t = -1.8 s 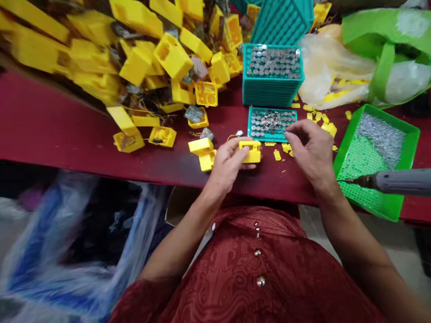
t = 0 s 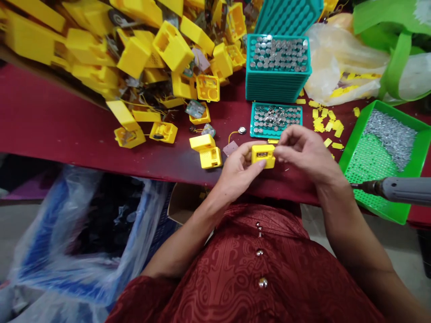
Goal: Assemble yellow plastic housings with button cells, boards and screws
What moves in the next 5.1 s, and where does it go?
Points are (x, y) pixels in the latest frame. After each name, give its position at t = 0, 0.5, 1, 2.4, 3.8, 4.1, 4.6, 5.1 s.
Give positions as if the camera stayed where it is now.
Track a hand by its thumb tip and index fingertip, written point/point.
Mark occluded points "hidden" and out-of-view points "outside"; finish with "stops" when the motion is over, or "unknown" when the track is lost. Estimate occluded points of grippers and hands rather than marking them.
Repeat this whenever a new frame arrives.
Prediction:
yellow plastic housing: (263, 156) (267, 154) (266, 154) (256, 151) (265, 150) (267, 150) (266, 154) (268, 162)
small yellow battery cover: hidden (282, 152) hidden (280, 152) (267, 149) (268, 150) (266, 153) (267, 159)
left hand: (271, 159)/(266, 144) (274, 156)/(270, 145) (274, 156)/(269, 143) (264, 152)/(258, 142) (268, 156)/(266, 139) (267, 157)/(267, 139) (269, 146)/(269, 146) (275, 167)/(271, 151)
right hand: (268, 147)/(284, 144) (283, 150)/(280, 153) (279, 155)/(272, 160) (283, 151)/(277, 148) (270, 148)/(273, 149) (267, 149)/(273, 151) (270, 147)/(278, 139) (266, 158)/(270, 154)

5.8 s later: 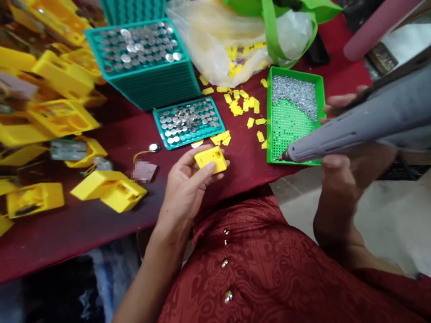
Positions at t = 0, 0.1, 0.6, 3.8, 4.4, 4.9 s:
yellow plastic housing: (211, 161) (216, 161) (228, 153) (233, 165) (179, 246) hidden
grey electric screwdriver: (360, 124) (369, 107) (355, 90) hidden hidden hidden
small yellow battery cover: (208, 159) (214, 158) (225, 150) (230, 162) hidden hidden
left hand: (221, 160)/(211, 147) (227, 160)/(217, 148) (239, 153)/(226, 142) (241, 166)/(239, 166) (188, 256)/(191, 235) (183, 226)/(180, 225)
right hand: (329, 154)/(287, 143) (335, 132)/(310, 116) (334, 85)/(340, 76) unknown

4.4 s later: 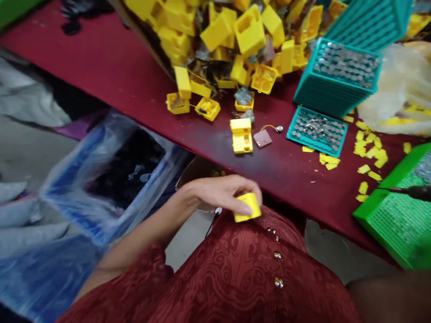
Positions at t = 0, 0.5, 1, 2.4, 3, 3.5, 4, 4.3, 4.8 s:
yellow plastic housing: (242, 142) (242, 142) (244, 141) (272, 164) (271, 172) (279, 169) (288, 171) (297, 174) (299, 174)
small circuit board with wired buzzer: (263, 138) (263, 138) (265, 140) (292, 157) (287, 159) (291, 163) (295, 159) (309, 166) (305, 161)
left hand: (255, 221)/(255, 207) (221, 187)/(218, 185) (246, 150)/(244, 131) (266, 173)/(279, 150) (270, 178)/(276, 165) (288, 174)/(286, 169) (295, 151)/(296, 168) (308, 160)/(303, 168) (309, 170)/(304, 164)

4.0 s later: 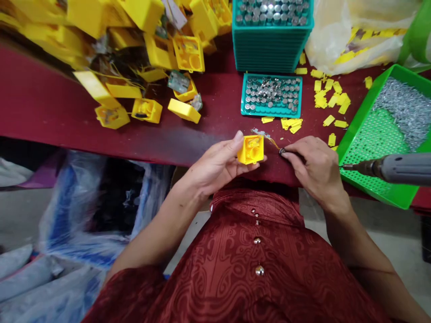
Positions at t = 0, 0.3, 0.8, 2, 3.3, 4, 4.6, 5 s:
yellow plastic housing: (251, 149) (257, 149) (259, 148) (257, 145) (248, 145) (231, 134) (238, 140) (227, 140)
small circuit board with wired buzzer: (261, 134) (269, 136) (266, 132) (272, 134) (281, 140) (255, 137) (247, 128) (239, 155)
left hand: (247, 126)/(259, 143) (257, 131)/(265, 140) (261, 141)/(263, 136) (265, 151)/(262, 133) (268, 150)/(255, 135) (247, 138)/(237, 122) (239, 141)/(247, 129) (239, 141)/(241, 130)
right hand: (285, 151)/(282, 153) (276, 153)/(273, 153) (268, 152)/(261, 150) (270, 148)/(263, 156) (277, 128)/(281, 125) (261, 140)/(257, 146) (252, 137)/(255, 137) (247, 158)/(234, 158)

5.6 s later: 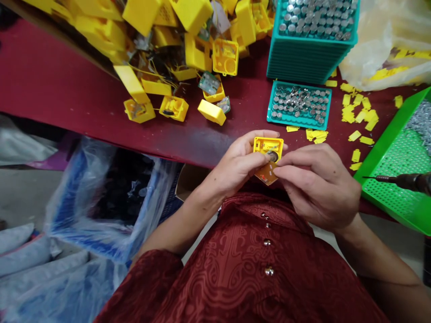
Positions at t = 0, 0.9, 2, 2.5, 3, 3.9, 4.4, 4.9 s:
yellow plastic housing: (268, 150) (279, 153) (282, 153) (283, 151) (305, 149) (332, 158) (325, 155) (330, 155)
small circuit board with wired buzzer: (267, 173) (277, 161) (282, 154) (283, 151) (305, 149) (332, 158) (325, 155) (330, 155)
grey electric screwdriver: (418, 183) (418, 183) (418, 183) (418, 183) outside outside outside outside
left hand: (276, 158)/(277, 138) (277, 161)/(284, 134) (292, 151)/(287, 138) (289, 150)/(286, 134) (322, 151)/(313, 135) (351, 162)/(334, 148) (340, 157)/(329, 144) (345, 159)/(335, 145)
right hand: (278, 173)/(270, 178) (285, 162)/(277, 161) (292, 148)/(285, 148) (290, 145)/(286, 152) unknown

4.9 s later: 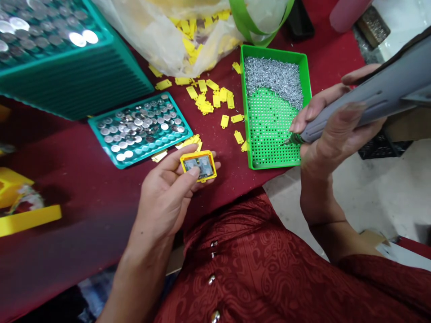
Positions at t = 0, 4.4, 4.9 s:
yellow plastic housing: (199, 166) (191, 177) (108, 209)
small circuit board with wired buzzer: (199, 166) (191, 177) (94, 209)
grey electric screwdriver: (369, 97) (289, 114) (310, 119)
left hand: (211, 163)/(202, 149) (187, 179)/(189, 152) (106, 209)/(117, 172)

